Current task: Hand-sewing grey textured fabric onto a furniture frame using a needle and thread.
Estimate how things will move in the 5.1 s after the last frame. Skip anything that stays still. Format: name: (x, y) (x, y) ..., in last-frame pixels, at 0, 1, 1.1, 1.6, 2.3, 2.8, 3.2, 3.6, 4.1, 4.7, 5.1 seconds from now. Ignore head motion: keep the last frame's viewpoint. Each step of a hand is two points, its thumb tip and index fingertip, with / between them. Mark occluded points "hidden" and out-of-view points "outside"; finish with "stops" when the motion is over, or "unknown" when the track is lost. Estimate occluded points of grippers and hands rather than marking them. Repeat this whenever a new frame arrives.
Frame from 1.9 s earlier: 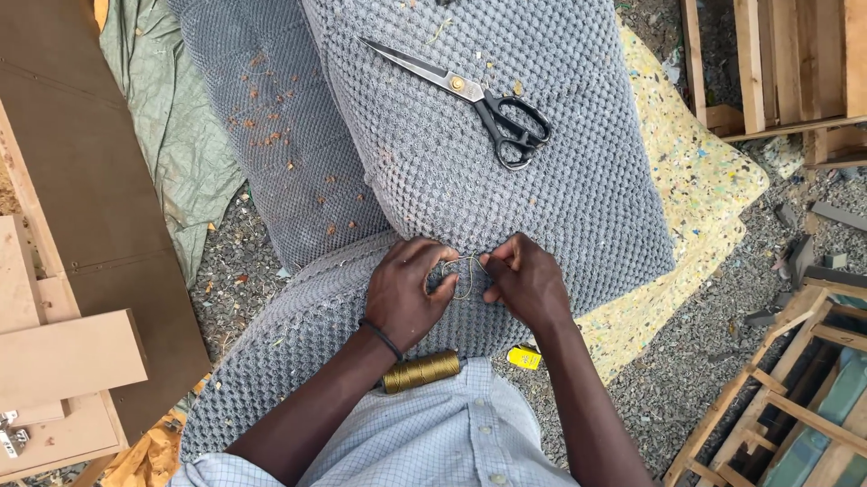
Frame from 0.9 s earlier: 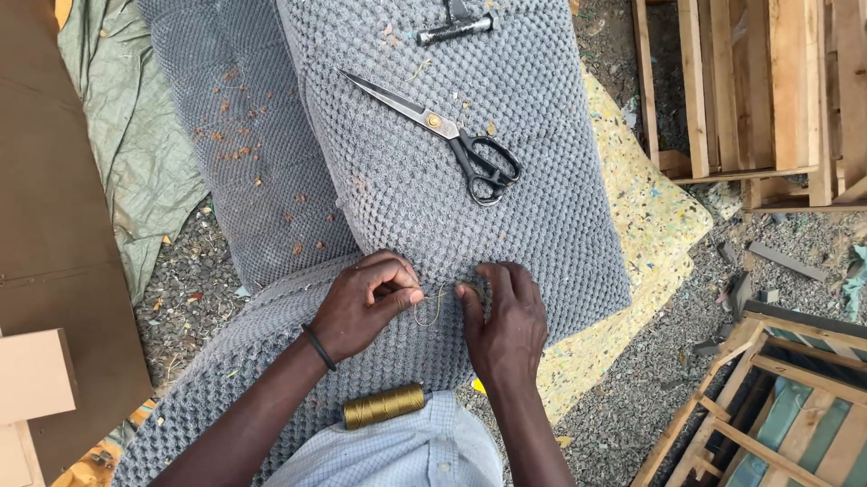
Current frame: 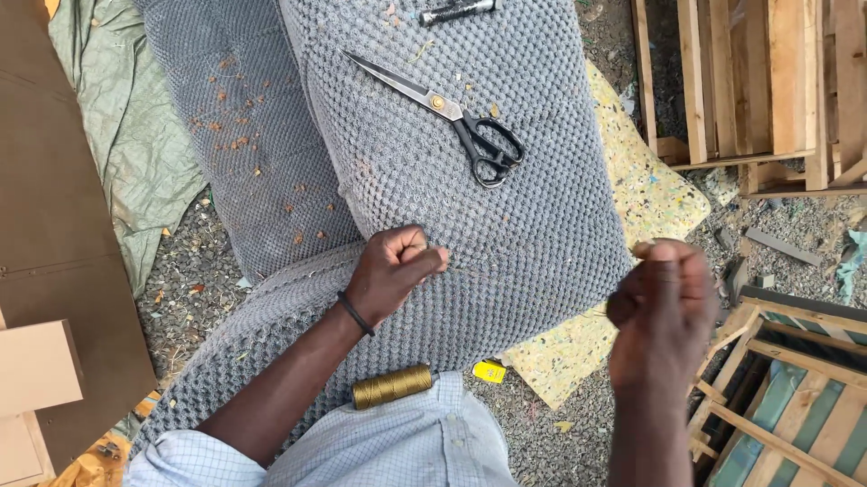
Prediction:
curved metal needle: (634, 250) (446, 270) (443, 271) (444, 271) (451, 267) (438, 269) (458, 259) (483, 245) (642, 261) (462, 265) (472, 255)
strand of gold thread: (522, 291) (423, 279) (423, 288) (431, 291) (441, 288) (436, 286) (398, 275) (473, 289) (523, 304) (427, 285) (432, 280)
left hand: (442, 253)/(413, 273) (400, 265)/(386, 273) (402, 267)/(397, 262) (416, 279)/(414, 272) (422, 289)/(416, 279) (423, 279)/(406, 283) (399, 270)/(379, 290) (462, 262)/(473, 273) (423, 314)/(374, 338) (438, 299)/(418, 271) (447, 291)/(419, 272)
right hand: (661, 248)/(641, 255) (458, 270)/(460, 273) (456, 271)/(463, 274) (453, 270)/(461, 272) (475, 269)/(466, 273) (455, 269)/(462, 272) (413, 280)/(401, 247) (525, 236)/(498, 250) (682, 263)/(656, 273) (478, 268)/(473, 269) (486, 258)/(482, 256)

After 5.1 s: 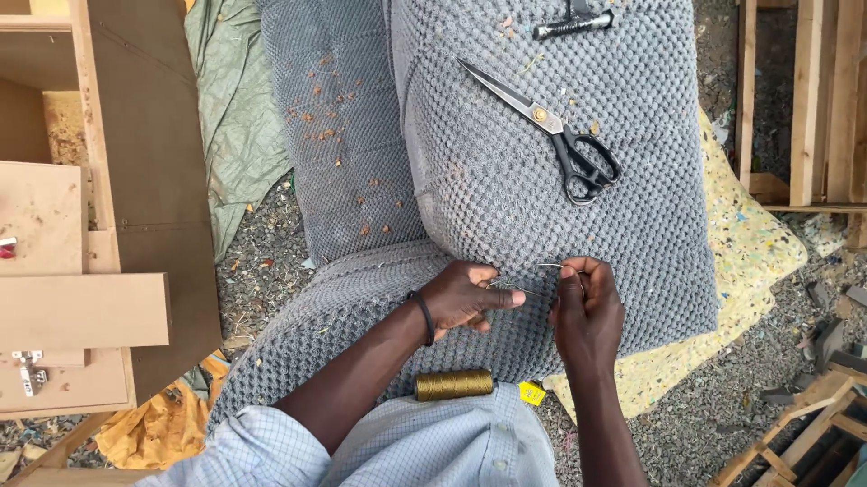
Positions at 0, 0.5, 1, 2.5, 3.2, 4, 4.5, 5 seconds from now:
curved metal needle: (555, 265) (556, 259) (550, 266) (551, 283) (542, 278) (525, 277) (523, 284) (513, 278)
strand of gold thread: (508, 284) (513, 290) (533, 287) (487, 290) (493, 277) (499, 309) (491, 297) (492, 296)
left hand: (524, 296)/(491, 275) (533, 326)/(515, 276) (539, 330)/(514, 284) (501, 291)/(471, 308) (503, 285)/(471, 299) (495, 293)/(495, 287) (496, 294)/(494, 295) (498, 291)/(491, 299)
right hand: (570, 269)/(565, 267) (573, 265)/(566, 262) (567, 272)/(562, 270) (551, 282)/(548, 282) (547, 281)/(545, 282) (536, 280)/(542, 288) (535, 288)/(538, 293) (516, 280)/(527, 288)

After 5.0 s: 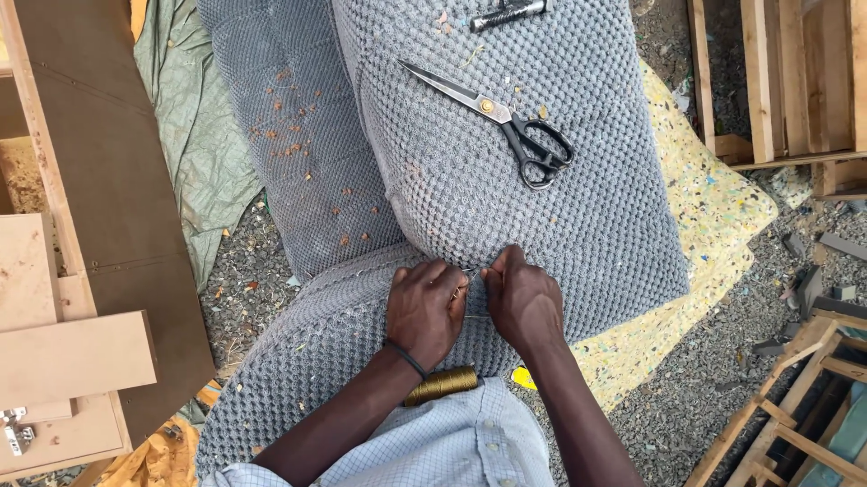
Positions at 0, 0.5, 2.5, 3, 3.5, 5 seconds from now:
curved metal needle: (478, 272) (495, 274) hidden hidden (813, 293) (462, 268)
strand of gold thread: (459, 292) (476, 307) (530, 269) (506, 279) (501, 282) (456, 254)
left hand: (464, 286)/(458, 295) (472, 286)/(471, 282) (480, 258)/(447, 283) (478, 282)/(484, 284) (462, 272)/(481, 273) (450, 245)/(460, 259)
right hand: (482, 273)/(494, 280) (508, 271)/(528, 288) unknown

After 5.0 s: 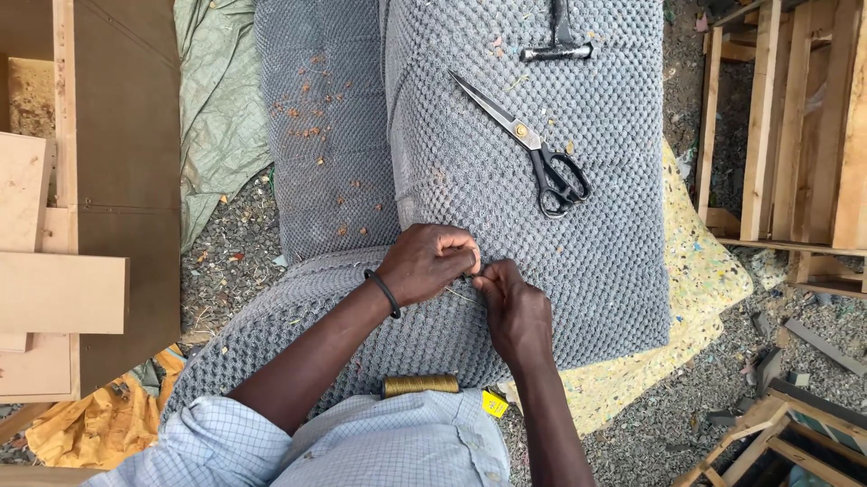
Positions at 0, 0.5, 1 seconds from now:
curved metal needle: (473, 275) (467, 253) (480, 256)
strand of gold thread: (473, 260) (439, 297) (451, 276)
right hand: (478, 281)/(489, 289) (479, 254)/(472, 256) (500, 261)/(491, 256)

